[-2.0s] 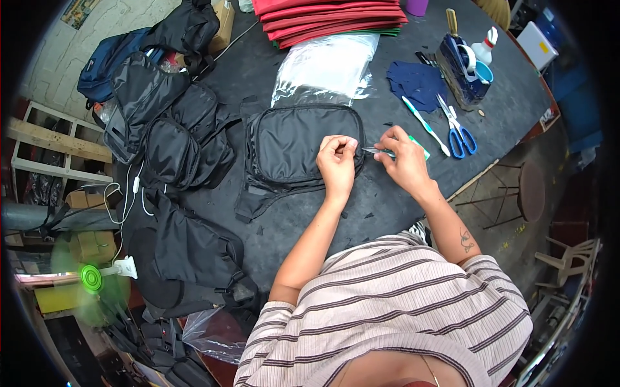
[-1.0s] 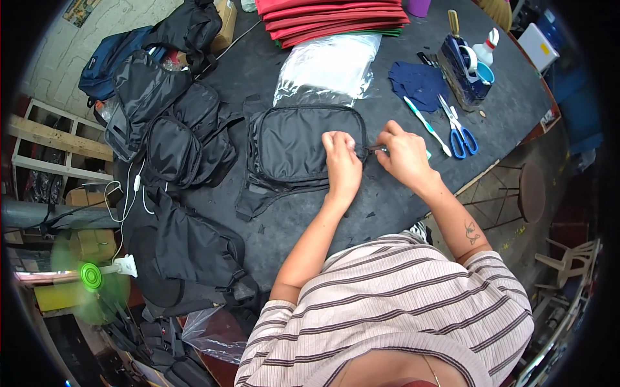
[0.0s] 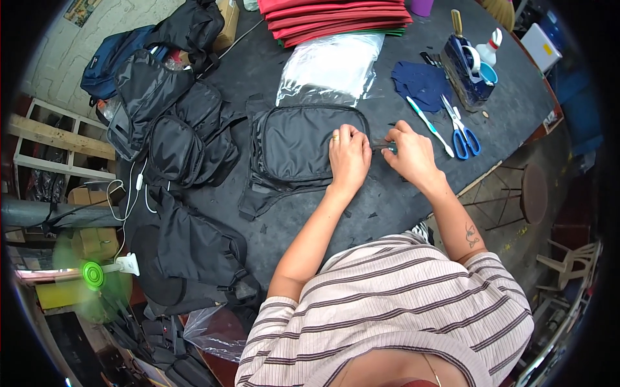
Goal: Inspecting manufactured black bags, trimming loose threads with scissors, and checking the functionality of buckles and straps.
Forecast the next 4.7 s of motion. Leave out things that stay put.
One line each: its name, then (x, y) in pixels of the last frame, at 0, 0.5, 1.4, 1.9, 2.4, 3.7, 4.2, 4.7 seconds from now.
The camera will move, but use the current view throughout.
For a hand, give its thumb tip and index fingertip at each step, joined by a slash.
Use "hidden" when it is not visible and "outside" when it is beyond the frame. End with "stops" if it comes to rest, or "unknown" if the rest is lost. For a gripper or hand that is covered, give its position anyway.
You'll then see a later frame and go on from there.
black Yamaha sling bag: (302, 149) (304, 150) (348, 71) (343, 79) (347, 74) (337, 77) (334, 81) (330, 84)
green-handled thread snips: (383, 147) (375, 145) (403, 46) (392, 58) (394, 59) (366, 64) stops
left hand: (364, 144)/(363, 141) (363, 145)/(361, 142) (311, 86)/(312, 74) (315, 77)/(315, 82) (335, 74)/(330, 72) (308, 76)/(300, 73) (310, 78)/(317, 73) (317, 89)/(310, 79)
right hand: (388, 151)/(392, 142) (382, 147)/(383, 146) (368, 56)/(363, 41) (359, 68)/(357, 55) (360, 69)/(366, 52) (346, 65)/(359, 42) (348, 67)/(352, 44) (344, 76)/(347, 50)

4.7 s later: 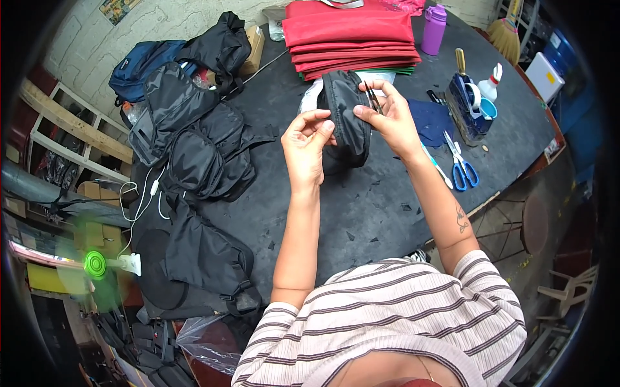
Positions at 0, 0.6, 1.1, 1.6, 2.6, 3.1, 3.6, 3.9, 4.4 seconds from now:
black Yamaha sling bag: (344, 118) (342, 121) (344, 125) (345, 121) (345, 108) (342, 110) (351, 134) stops
green-handled thread snips: (373, 100) (367, 107) (363, 119) (365, 115) (360, 130) (360, 139) (392, 129) (386, 130) (359, 128)
left hand: (332, 121)/(327, 113) (326, 119)/(324, 118) (328, 119)/(315, 115) (331, 122)/(326, 117) (356, 136)/(335, 110) (352, 143)/(330, 115) (342, 127)/(337, 123) (337, 126)/(331, 111) (347, 135)/(332, 112)
right hand: (356, 111)/(360, 89) (350, 120)/(355, 96) (355, 127)/(361, 107) (354, 124)/(359, 106) (362, 135)/(360, 114) (361, 144)/(360, 121) (364, 143)/(368, 107) (362, 144)/(368, 106) (364, 135)/(373, 121)

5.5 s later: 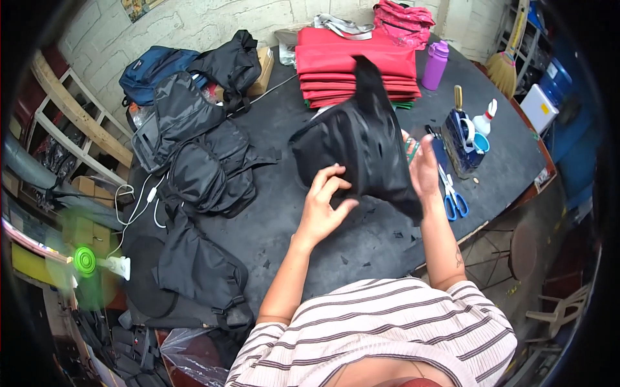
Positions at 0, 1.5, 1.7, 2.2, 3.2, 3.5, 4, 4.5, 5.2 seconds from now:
black Yamaha sling bag: (358, 150) (315, 123) (334, 124) (330, 139) (342, 196) (338, 167) (331, 183) (324, 181) (348, 148)
green-handled thread snips: (412, 150) (404, 162) (388, 136) (375, 120) (398, 186) (404, 179) (418, 171) (426, 181) (426, 181)
left hand: (350, 198)/(343, 188) (281, 131)/(272, 121) (334, 147)/(331, 137) (309, 140)/(296, 124) (298, 170)/(309, 170) (294, 171)/(299, 157) (288, 215)/(295, 202) (298, 220)/(295, 213) (353, 175)/(335, 180)
right hand: (413, 142)/(391, 137) (393, 178)/(383, 168) (372, 143)/(367, 129) (354, 128)/(351, 115) (380, 194)/(384, 176) (380, 186)/(385, 169) (417, 181)/(424, 165) (358, 223)/(348, 211) (357, 182)/(362, 156)

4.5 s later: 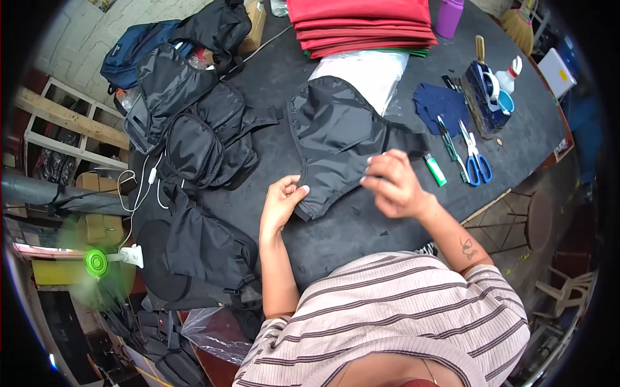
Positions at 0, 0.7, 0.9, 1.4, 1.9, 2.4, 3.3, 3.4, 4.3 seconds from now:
black Yamaha sling bag: (334, 140) (360, 104) (365, 104) (340, 156) (379, 157) (385, 159) (377, 169) (378, 166) (361, 166)
left hand: (308, 187)/(304, 178) (367, 136)/(346, 141) (337, 139)/(326, 139) (385, 164)/(385, 143) (302, 121)/(305, 103) (322, 129)/(325, 120) (310, 140)/(306, 133) (313, 142)/(308, 130) (334, 85)/(332, 99)
right hand: (375, 191)/(363, 179) (373, 145)/(378, 114) (410, 113)/(418, 106) (374, 159)/(369, 152) (350, 149)/(344, 140) (383, 166)/(376, 157) (367, 174)/(358, 161) (359, 168)/(351, 155) (342, 103)/(332, 105)

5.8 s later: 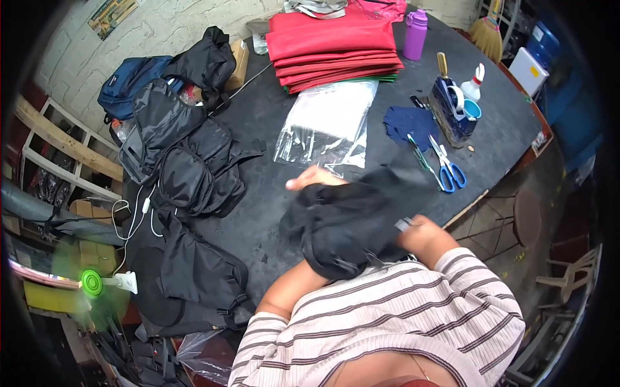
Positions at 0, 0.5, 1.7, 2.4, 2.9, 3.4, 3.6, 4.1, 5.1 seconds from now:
black Yamaha sling bag: (349, 223) (294, 178) (281, 190) (304, 213) (305, 205) (324, 152) (322, 183) (318, 204) (289, 129)
left hand: (372, 213)/(380, 209) (314, 185)/(328, 181) (282, 200)/(299, 191) (305, 212)/(321, 203) (293, 244)/(310, 239) (248, 171)/(264, 165) (254, 162)/(243, 148) (287, 167)/(280, 154) (310, 91)/(299, 110)
right hand: (307, 198)/(304, 194) (346, 124)/(335, 105) (354, 126)/(342, 129) (317, 136)/(319, 149) (327, 134)/(317, 144) (401, 126)/(388, 119) (381, 228)/(378, 228) (325, 156)/(321, 146) (303, 144)/(318, 130)

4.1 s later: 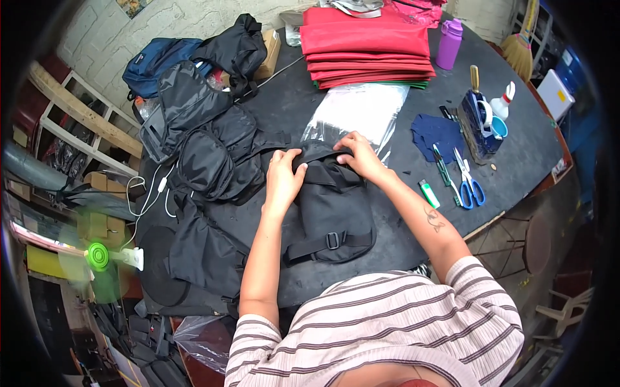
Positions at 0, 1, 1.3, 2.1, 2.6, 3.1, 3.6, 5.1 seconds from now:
black Yamaha sling bag: (331, 205) (308, 128) (298, 131) (313, 175) (278, 161) (313, 167) (326, 98) (320, 128)
left hand: (303, 165)/(297, 152) (332, 91)/(320, 110) (293, 82)/(291, 97) (319, 168)/(312, 167) (250, 131)/(251, 146) (245, 144)/(267, 147) (307, 154)/(308, 138) (301, 164)/(307, 154)
right hand: (342, 158)/(339, 147) (321, 144)/(337, 132) (327, 206)/(342, 212) (357, 135)/(349, 135) (353, 219)/(359, 231) (392, 202)/(401, 189) (365, 140)/(352, 132) (365, 157)/(368, 164)

